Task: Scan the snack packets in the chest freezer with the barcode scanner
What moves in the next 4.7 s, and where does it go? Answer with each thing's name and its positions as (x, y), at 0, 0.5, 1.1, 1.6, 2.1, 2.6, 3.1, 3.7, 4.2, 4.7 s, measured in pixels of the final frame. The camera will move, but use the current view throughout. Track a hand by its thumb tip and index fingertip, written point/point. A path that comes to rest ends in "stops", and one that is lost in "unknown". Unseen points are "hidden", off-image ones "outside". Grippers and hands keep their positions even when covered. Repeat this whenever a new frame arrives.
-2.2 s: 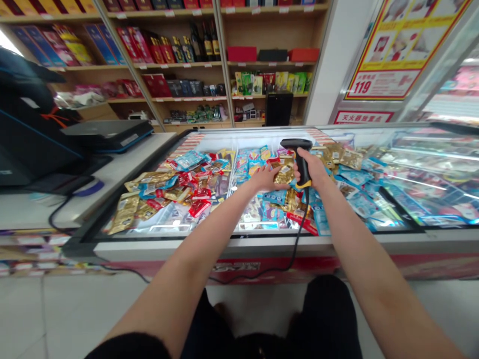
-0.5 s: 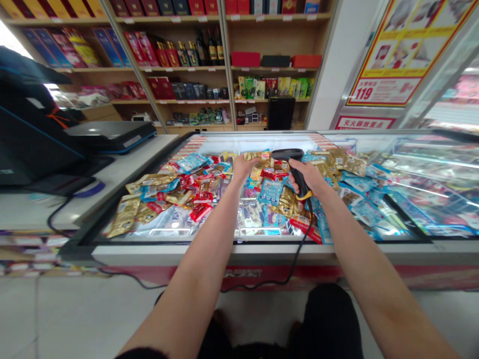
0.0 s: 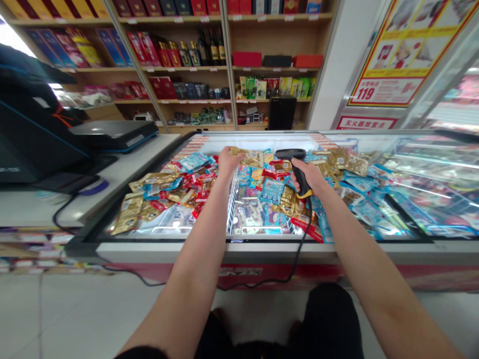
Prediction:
gold snack packet: (248, 158) (220, 188) (216, 183) stops
red snack packet: hidden (277, 164) (277, 164) (284, 164) (287, 163) (263, 153) (258, 150) (257, 150) (243, 159) (226, 168)
left hand: (244, 156)/(238, 152) (225, 182)/(213, 172) (275, 165)/(263, 167) (285, 172)/(276, 170) (286, 170)/(281, 168) (264, 160)/(260, 161) (259, 157)/(255, 157) (258, 158)/(255, 157) (239, 160)/(234, 151) (227, 175)/(221, 169)

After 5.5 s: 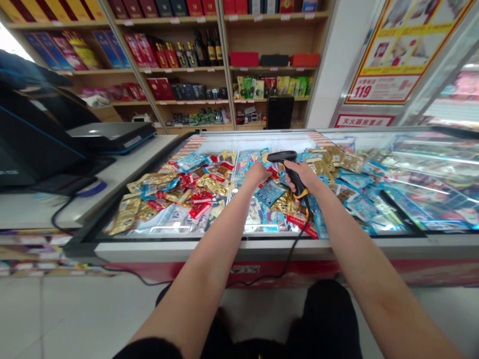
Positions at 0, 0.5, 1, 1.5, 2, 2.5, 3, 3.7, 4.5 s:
red snack packet: (269, 174) (258, 164) (251, 155) (249, 153) (249, 153) (218, 160) (205, 170) stops
blue snack packet: (270, 192) (270, 192) (270, 192) (270, 192) (270, 192) (270, 192) (270, 192) (271, 185) (264, 161)
left hand: (271, 177)/(267, 175) (258, 160)/(256, 160) (252, 155)/(248, 152) (252, 155)/(246, 150) (252, 155)/(246, 151) (213, 161)/(209, 153) (209, 172)/(204, 166) (278, 190)/(266, 179) (265, 166)/(262, 163)
right hand: (282, 161)/(285, 171) (283, 161)/(285, 170) (280, 165)/(285, 173) (280, 167)/(286, 177) (279, 166)/(286, 175) (281, 165)/(285, 174) (282, 164)/(290, 177) (286, 158)/(290, 168) (291, 153)/(286, 164)

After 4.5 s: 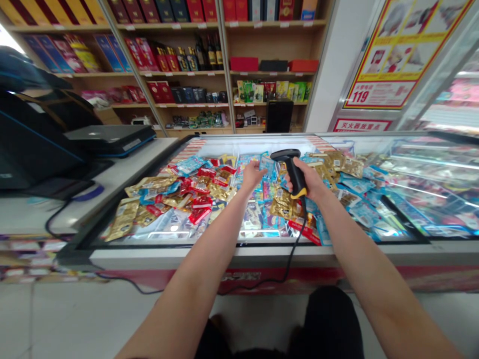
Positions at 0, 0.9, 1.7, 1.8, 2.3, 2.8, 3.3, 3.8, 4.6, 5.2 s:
black and yellow barcode scanner: (292, 168) (292, 168) (293, 167) (292, 167) (292, 167) (291, 168) (295, 166) (315, 154) (303, 154) (303, 156)
blue snack packet: (266, 166) (265, 164) (265, 162) (264, 162) (265, 162) (256, 164) (208, 164) (212, 170) stops
blue snack packet: hidden hidden hidden hidden hidden hidden hidden hidden (291, 180) (285, 163)
left hand: (266, 170)/(263, 167) (265, 170)/(263, 168) (265, 168)/(261, 163) (264, 168)/(260, 162) (265, 167)/(263, 163) (251, 168)/(251, 158) (217, 173)/(214, 167) (297, 195)/(296, 181) (299, 185)/(295, 178) (282, 164)/(280, 162)
right hand: (293, 158)/(288, 168) (293, 156)/(286, 169) (293, 155)/(285, 168) (293, 154)/(285, 168) (292, 155)/(284, 168) (292, 156)/(284, 168) (296, 154)/(288, 166) (320, 140)/(303, 152) (306, 140)/(294, 151) (305, 145)/(295, 155)

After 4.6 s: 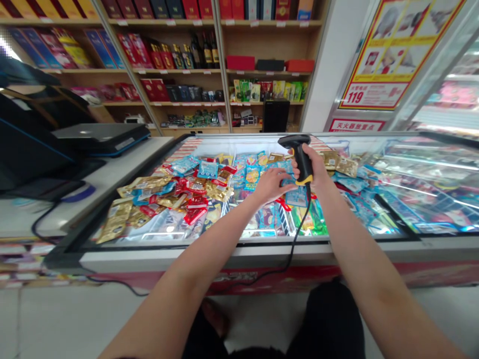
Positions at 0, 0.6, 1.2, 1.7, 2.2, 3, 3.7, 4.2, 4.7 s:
black and yellow barcode scanner: (299, 154) (299, 156) (291, 161) (285, 163) (281, 165) (280, 166) (281, 166) (289, 161) (294, 158)
blue snack packet: (287, 179) (282, 163) (257, 180) (256, 163) (255, 164) (254, 164) (243, 159) (197, 165) (193, 177)
left hand: (295, 185)/(291, 177) (279, 163)/(277, 162) (261, 178)/(252, 163) (253, 167)/(253, 164) (252, 164)/(251, 163) (251, 164)/(249, 164) (239, 159)/(238, 157) (198, 167)/(190, 160) (234, 161)/(230, 158)
right hand: (302, 140)/(290, 150) (300, 144)/(291, 154) (290, 151)/(284, 160) (284, 154)/(278, 162) (280, 155)/(276, 168) (279, 156)/(278, 170) (280, 155)/(277, 169) (290, 151)/(282, 161) (297, 147)/(288, 158)

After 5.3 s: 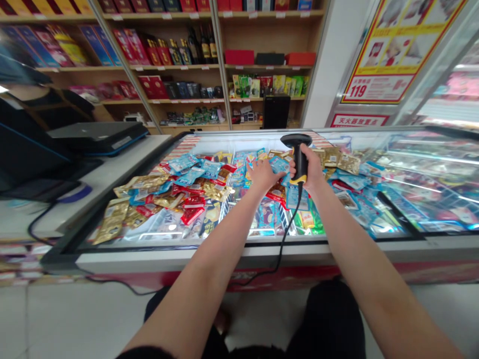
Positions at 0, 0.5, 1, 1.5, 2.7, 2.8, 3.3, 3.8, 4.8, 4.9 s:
black and yellow barcode scanner: (299, 153) (294, 155) (284, 164) (281, 166) (282, 165) (283, 165) (290, 160) (298, 156) (283, 165) (282, 165)
blue snack packet: (278, 165) (272, 159) (251, 157) (250, 157) (215, 153) (206, 156) (196, 164) (197, 168) stops
blue snack packet: hidden hidden hidden hidden hidden hidden (275, 169) (277, 167) (252, 159) (251, 158)
left hand: (284, 173)/(270, 162) (270, 162)/(266, 156) (249, 159)/(246, 158) (247, 159)/(244, 158) (209, 154)/(207, 151) (200, 155)/(198, 152) (203, 164)/(195, 157) (278, 170)/(266, 170) unknown
right hand: (301, 142)/(292, 152) (292, 146)/(289, 156) (282, 154)/(278, 165) (279, 157)/(277, 168) (280, 157)/(275, 167) (281, 156)/(275, 166) (289, 150)/(282, 160) (299, 143)/(289, 155) (280, 156)/(277, 167) (281, 156)/(277, 167)

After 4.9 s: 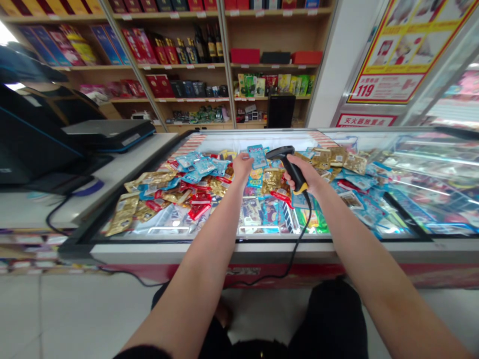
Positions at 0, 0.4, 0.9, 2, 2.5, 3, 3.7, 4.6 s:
blue snack packet: (257, 157) (256, 156) hidden (204, 165) stops
gold snack packet: (272, 178) (272, 178) (272, 178) (272, 178) (275, 177) (272, 181) (257, 165) hidden

